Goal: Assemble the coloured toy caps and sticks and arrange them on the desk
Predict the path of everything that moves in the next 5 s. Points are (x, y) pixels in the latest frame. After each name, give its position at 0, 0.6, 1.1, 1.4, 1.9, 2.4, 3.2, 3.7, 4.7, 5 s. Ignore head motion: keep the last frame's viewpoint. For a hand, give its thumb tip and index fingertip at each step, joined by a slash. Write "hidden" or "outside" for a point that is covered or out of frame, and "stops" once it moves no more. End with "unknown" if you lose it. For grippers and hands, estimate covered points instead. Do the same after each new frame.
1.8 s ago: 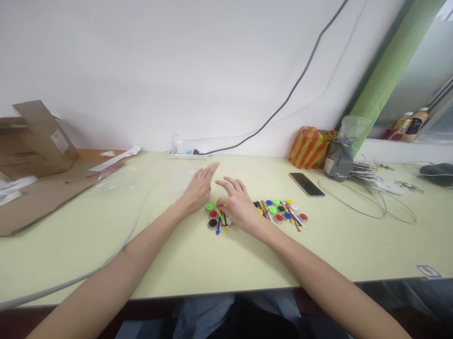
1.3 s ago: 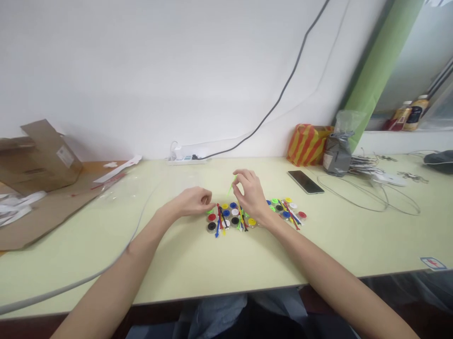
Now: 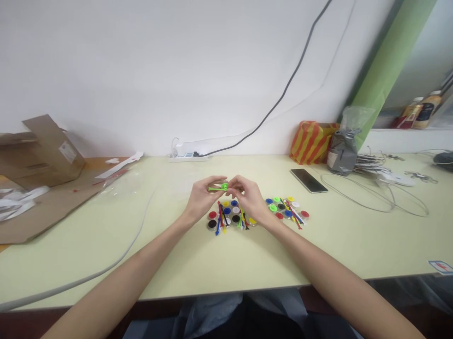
green round cap: (224, 186) (227, 185) (226, 183) (225, 183) (249, 189) stops
green arrow stick: (218, 186) (220, 186) (222, 184) (221, 184) (247, 189) (248, 189) stops
left hand: (229, 189)/(227, 179) (231, 190)/(229, 182) (229, 187)/(228, 181) (229, 187)/(227, 180) (218, 187)/(223, 173) (220, 211)/(204, 210) (211, 208)/(202, 206) (213, 209)/(203, 208) (214, 209)/(205, 210) (215, 197)/(206, 199)
right hand: (228, 190)/(228, 190) (233, 187)/(231, 189) (234, 185)/(229, 184) (231, 185)/(227, 186) (256, 186)/(253, 189) (227, 196)/(228, 199) (229, 205)/(222, 211) (217, 207)/(217, 210) (220, 209)/(219, 213) (217, 208)/(218, 210)

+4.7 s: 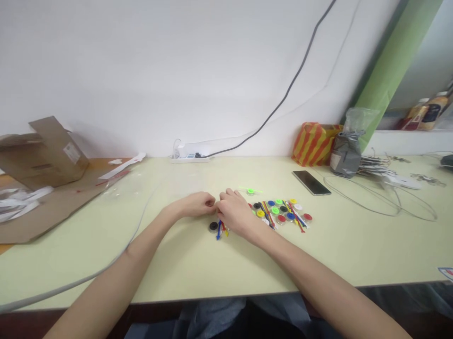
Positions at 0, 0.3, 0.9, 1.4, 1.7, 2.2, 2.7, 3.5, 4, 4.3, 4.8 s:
red arrow stick: (222, 224) (220, 222) (239, 183) (227, 188) (232, 181) (231, 179) (226, 181) (224, 185) (226, 181) stops
left hand: (215, 212)/(206, 212) (216, 198)/(207, 201) (228, 183)/(223, 177) (232, 187)/(230, 186) (232, 185)/(227, 191) (227, 182)/(225, 188) (228, 185)/(226, 192) (229, 188)/(225, 192) (231, 189)/(229, 186) stops
right hand: (222, 211)/(220, 215) (218, 210)/(219, 212) (240, 178)/(238, 179) (232, 184)/(232, 189) (233, 182)/(236, 179) (231, 184)/(230, 185) (231, 185)/(236, 187) (228, 190)/(233, 191) (230, 188)/(235, 190) (232, 185)/(237, 186) (229, 184)/(236, 185)

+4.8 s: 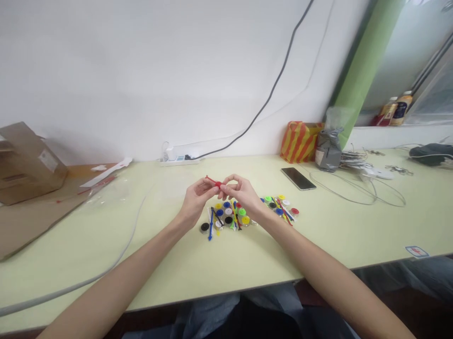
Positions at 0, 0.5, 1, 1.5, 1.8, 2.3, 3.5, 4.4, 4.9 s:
red round cap: (218, 185) (215, 181) (214, 185) (218, 187) (230, 175) (238, 184) (237, 190) stops
red arrow stick: (214, 182) (213, 179) (214, 184) (218, 183) (231, 172) (236, 183) (234, 189) stops
left hand: (220, 188)/(218, 187) (219, 187)/(217, 182) (216, 191)/(219, 185) (217, 189)/(213, 189) (214, 190)/(220, 184) (215, 193)/(221, 188) (214, 195)/(222, 193) (214, 196)/(221, 195) (208, 209)/(203, 210)
right hand: (218, 186)/(225, 186) (221, 186)/(220, 187) (224, 191)/(217, 184) (218, 191)/(215, 181) (230, 180)/(226, 171) (243, 184)/(235, 186) (243, 194)/(238, 193) (235, 186)/(241, 193) (228, 191)/(226, 193)

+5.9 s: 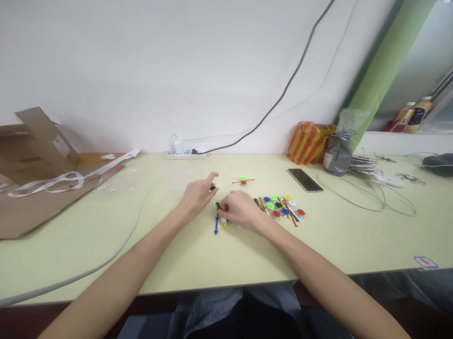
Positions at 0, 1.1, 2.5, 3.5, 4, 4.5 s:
black round cap: (212, 187) (221, 185) (219, 176) (249, 175) (246, 189) (246, 187)
black arrow stick: (219, 207) (232, 175) (224, 176) (249, 172) (245, 188) (244, 185)
left hand: (215, 188)/(218, 177) (231, 188)/(228, 185) (222, 185)/(215, 178) (212, 179)/(211, 170) (209, 179)/(211, 171) (212, 189)/(217, 192)
right hand: (221, 211)/(227, 216) (230, 176)/(230, 183) (235, 190)/(224, 180) (252, 176)/(246, 176) (249, 182)/(244, 186) (248, 185)/(241, 186)

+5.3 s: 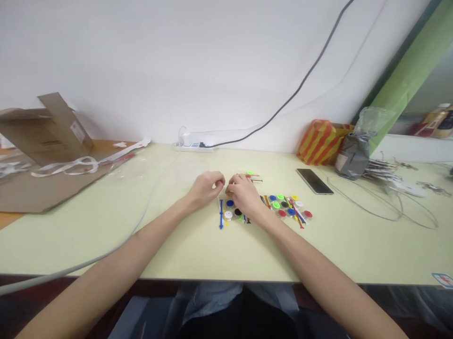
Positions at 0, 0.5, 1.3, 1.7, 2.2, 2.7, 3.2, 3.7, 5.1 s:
yellow round cap: (229, 195) (230, 195) (229, 177) (214, 171) (218, 170) (212, 170) (215, 172) (215, 171) (231, 180)
yellow arrow stick: (226, 218) (226, 218) (226, 218) (226, 218) (226, 218) (222, 212) (220, 200) (236, 173) (230, 176)
left hand: (219, 183)/(224, 187) (219, 182)/(224, 184) (228, 175)/(233, 172) (217, 167)/(218, 168) (225, 173)/(223, 168) (219, 171)/(216, 167) (219, 168)/(218, 169) (220, 168)/(217, 173) (235, 184)/(239, 185)
right hand: (231, 191)/(227, 196) (229, 192)/(228, 195) (233, 179)/(228, 176) (222, 205)/(221, 206) (221, 209)/(220, 210) (220, 203)/(219, 206) (219, 194)/(219, 197) (242, 172)/(237, 176) (233, 176)/(235, 180)

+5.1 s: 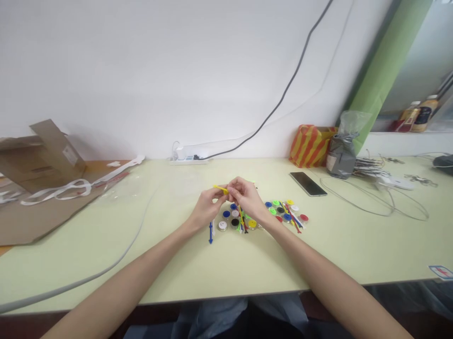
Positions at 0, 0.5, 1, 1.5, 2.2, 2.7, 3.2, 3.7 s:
yellow round cap: (225, 192) (226, 189) (225, 189) (225, 190) (223, 190) (249, 170) (243, 192) (242, 192)
yellow arrow stick: (222, 189) (222, 189) (221, 193) (222, 191) (221, 191) (246, 170) (240, 192) (240, 192)
left hand: (231, 195)/(234, 196) (234, 198)/(235, 181) (233, 193)/(233, 185) (226, 193)/(233, 186) (220, 192)/(226, 191) (221, 192)/(226, 187) (221, 195)/(228, 195) (220, 196)/(226, 196)
right hand: (227, 188)/(230, 191) (233, 186)/(232, 190) (232, 187)/(227, 191) (231, 189)/(228, 194) (229, 190)/(225, 193) (257, 172)/(254, 174) (250, 187)/(244, 185) (253, 188)/(251, 189)

